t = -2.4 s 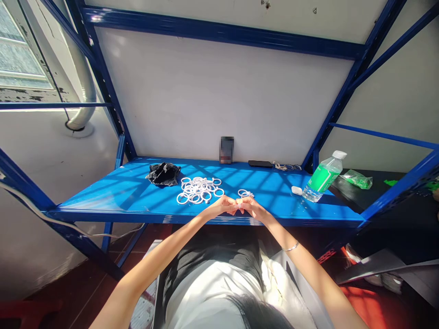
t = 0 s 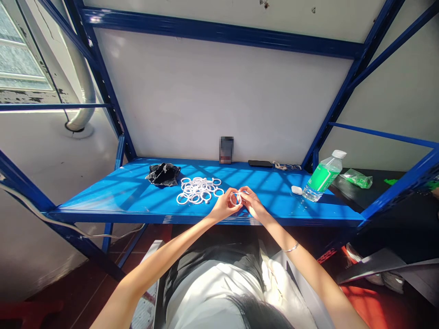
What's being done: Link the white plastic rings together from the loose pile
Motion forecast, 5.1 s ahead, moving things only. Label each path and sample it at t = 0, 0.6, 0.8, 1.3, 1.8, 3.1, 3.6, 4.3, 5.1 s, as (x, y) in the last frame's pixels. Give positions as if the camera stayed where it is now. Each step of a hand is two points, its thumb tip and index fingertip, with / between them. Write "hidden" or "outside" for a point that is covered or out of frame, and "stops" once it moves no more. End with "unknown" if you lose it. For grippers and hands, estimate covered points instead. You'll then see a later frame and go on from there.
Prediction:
left hand: (243, 205)/(240, 195) (243, 206)/(240, 195) (243, 205)/(240, 195) (242, 204)/(239, 195) (238, 201)/(235, 190) (239, 197)/(235, 188) (238, 198)/(235, 190) (238, 193)/(237, 195) (240, 195)/(231, 207)

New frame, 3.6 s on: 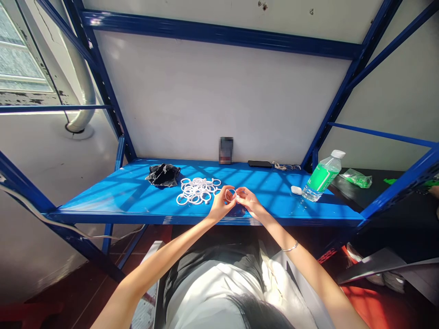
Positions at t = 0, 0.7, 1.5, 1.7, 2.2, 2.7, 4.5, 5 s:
white plastic ring: (230, 195) (236, 198) (239, 199) (239, 199) (238, 201) (239, 201) (237, 200) (234, 197)
left hand: (238, 198)/(235, 190) (238, 194)/(236, 195) (239, 195)/(231, 208) (239, 195)/(230, 207) (240, 199)/(242, 211) (240, 200)/(240, 212) (239, 203)/(236, 211) (238, 195)/(234, 197)
right hand: (236, 198)/(236, 192) (239, 194)/(238, 190) (241, 199)/(238, 196) (242, 199)/(239, 197) (240, 199)/(239, 198) (240, 200)/(242, 200) (238, 201)/(233, 197) (237, 196)/(236, 196)

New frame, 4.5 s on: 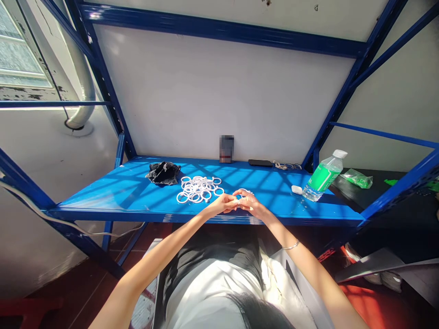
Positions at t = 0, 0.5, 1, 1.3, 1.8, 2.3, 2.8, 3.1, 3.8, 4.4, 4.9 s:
white plastic ring: (237, 199) (234, 196) (237, 198) (237, 197) (237, 199) (237, 200) (235, 198) (246, 196) (246, 199) hidden hidden
white plastic ring: hidden hidden hidden hidden hidden hidden hidden hidden (216, 185) (234, 198) (236, 197)
left hand: (239, 201)/(236, 210) (238, 194)/(234, 195) (240, 197)/(237, 195) (239, 195)/(236, 194) (240, 196)/(236, 197) (240, 196)/(236, 199) (238, 193)/(233, 195) (218, 183)/(217, 182) (218, 185)/(220, 183) (236, 202)/(238, 193) (239, 203)/(239, 195)
right hand: (238, 200)/(233, 195) (238, 195)/(236, 194) (238, 193)/(238, 193) (237, 194)/(236, 192) (238, 195)/(238, 195) (238, 195)/(240, 196) (237, 194)/(234, 193) (247, 189)/(242, 186) (246, 192)/(243, 192) (238, 197)/(234, 192) (238, 196)/(235, 192)

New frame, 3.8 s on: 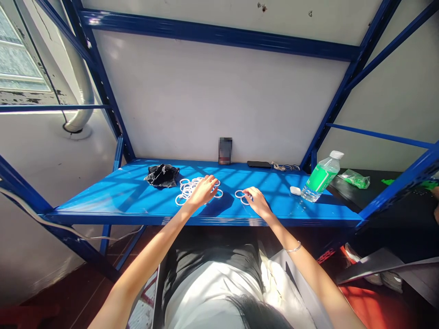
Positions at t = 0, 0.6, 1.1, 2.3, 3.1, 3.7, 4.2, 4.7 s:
white plastic ring: (215, 187) (233, 200) (235, 199) (235, 203) (235, 205) (233, 204) (235, 206) (236, 208)
left hand: (217, 187)/(219, 185) (235, 204)/(237, 195) (238, 205)/(238, 197) (240, 207)/(238, 201) (238, 202)/(237, 203) (237, 203)/(234, 205) (236, 203)/(234, 212) (238, 207)/(231, 216)
right hand: (245, 193)/(242, 193) (237, 199)/(233, 194) (237, 197)/(234, 194) (237, 197)/(236, 200) (236, 199)/(234, 201) (236, 201)/(232, 201) (238, 203)/(233, 201) (237, 207)/(237, 205)

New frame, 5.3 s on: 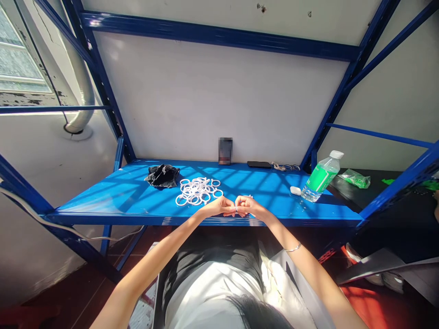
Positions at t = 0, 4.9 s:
right hand: (236, 209)/(237, 208) (237, 199)/(236, 199)

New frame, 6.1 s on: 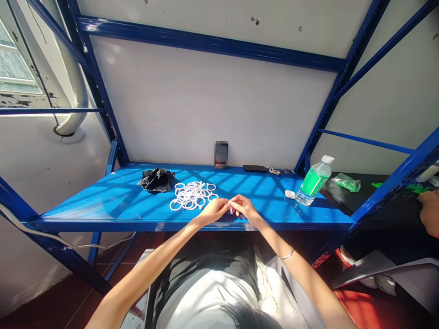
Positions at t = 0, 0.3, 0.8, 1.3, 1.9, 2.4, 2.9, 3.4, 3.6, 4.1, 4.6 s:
left hand: (232, 203)/(229, 213) (231, 202)/(228, 212) (230, 202)/(229, 210) (229, 204)/(227, 210) (232, 207)/(226, 213) (231, 209)/(227, 216) (231, 209)/(228, 217) (231, 206)/(228, 213) (230, 203)/(228, 206) stops
right hand: (231, 203)/(231, 204) (230, 202)/(231, 204) (232, 201)/(233, 203) (231, 205)/(233, 205) (230, 207)/(231, 210) (229, 209)/(230, 214) (229, 209)/(230, 217) (229, 207)/(231, 215) (230, 204)/(231, 211) (232, 200)/(232, 205) (230, 202)/(228, 200)

